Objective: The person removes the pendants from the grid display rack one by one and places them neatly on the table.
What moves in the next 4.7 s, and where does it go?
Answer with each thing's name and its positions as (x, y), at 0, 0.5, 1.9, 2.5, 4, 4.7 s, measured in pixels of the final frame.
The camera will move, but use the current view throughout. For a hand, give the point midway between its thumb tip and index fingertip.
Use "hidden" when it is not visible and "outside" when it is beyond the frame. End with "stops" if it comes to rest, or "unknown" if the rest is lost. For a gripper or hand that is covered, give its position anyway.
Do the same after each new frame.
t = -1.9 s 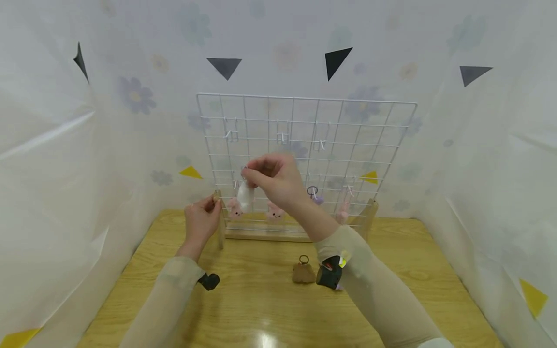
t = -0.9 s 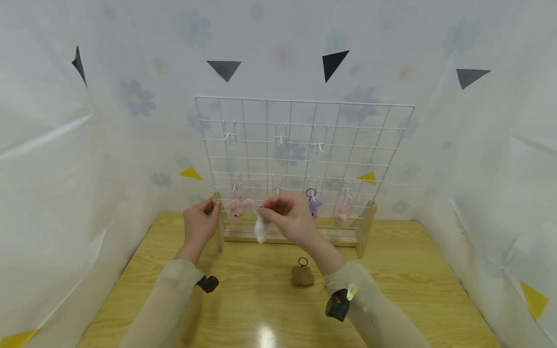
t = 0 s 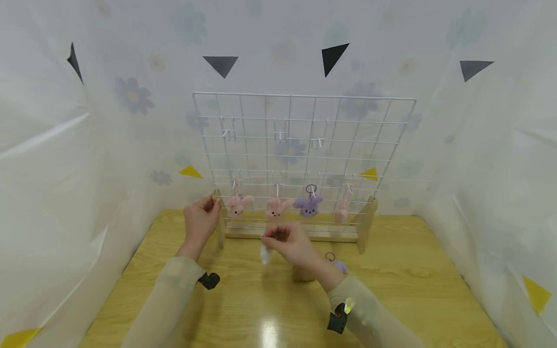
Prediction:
white plush keychain: (265, 253) (263, 267) (275, 270) (274, 267) stops
right hand: (266, 240) (263, 256) (280, 256) (280, 248) (300, 230) (321, 218)

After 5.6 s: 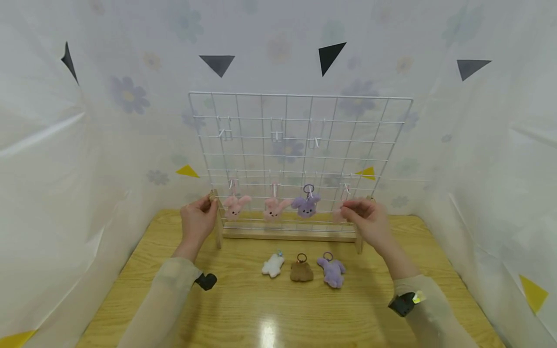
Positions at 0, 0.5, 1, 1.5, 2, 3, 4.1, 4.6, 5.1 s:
pink plush bunny keychain: (339, 214) (339, 214) (339, 214) (341, 212) (343, 213) (345, 215) (325, 239) (313, 246) (297, 253)
right hand: (344, 209) (351, 199) (349, 195) (349, 193) (351, 193) (353, 196) (334, 221) (319, 229) (302, 234)

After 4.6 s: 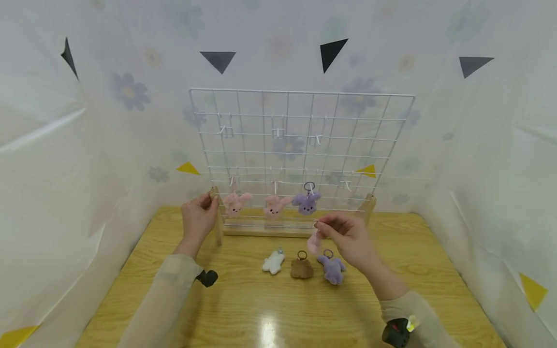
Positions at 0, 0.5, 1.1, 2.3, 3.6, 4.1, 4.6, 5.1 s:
pink plush bunny keychain: (314, 244) (298, 250) (281, 259) (253, 273) (246, 270) (253, 267) stops
right hand: (320, 226) (303, 232) (283, 242) (252, 257) (247, 247) (252, 242) (261, 237) (293, 214)

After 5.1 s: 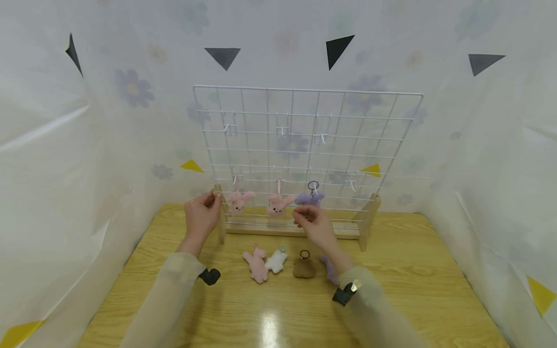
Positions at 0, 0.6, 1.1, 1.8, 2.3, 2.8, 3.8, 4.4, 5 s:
purple plush bunny keychain: (310, 199) (310, 199) (308, 203) (307, 203) (307, 206) (309, 209) (316, 221) (324, 236) (335, 258)
right hand: (296, 213) (320, 195) (319, 190) (318, 189) (319, 190) (320, 192) (328, 205) (337, 220) (351, 242)

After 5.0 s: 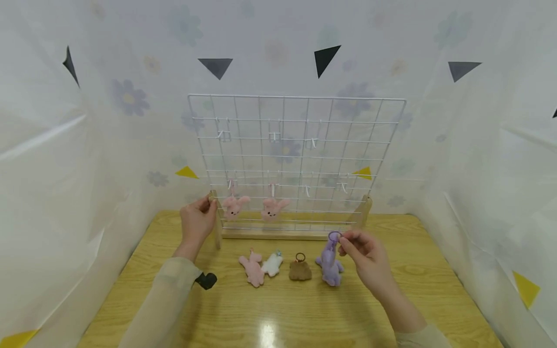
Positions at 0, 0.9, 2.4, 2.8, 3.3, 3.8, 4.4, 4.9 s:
purple plush bunny keychain: (328, 257) (339, 291) (341, 318) (336, 315) stops
right hand: (343, 242) (355, 278) (352, 303) (343, 293) (344, 282) (333, 256) (310, 229) (292, 218)

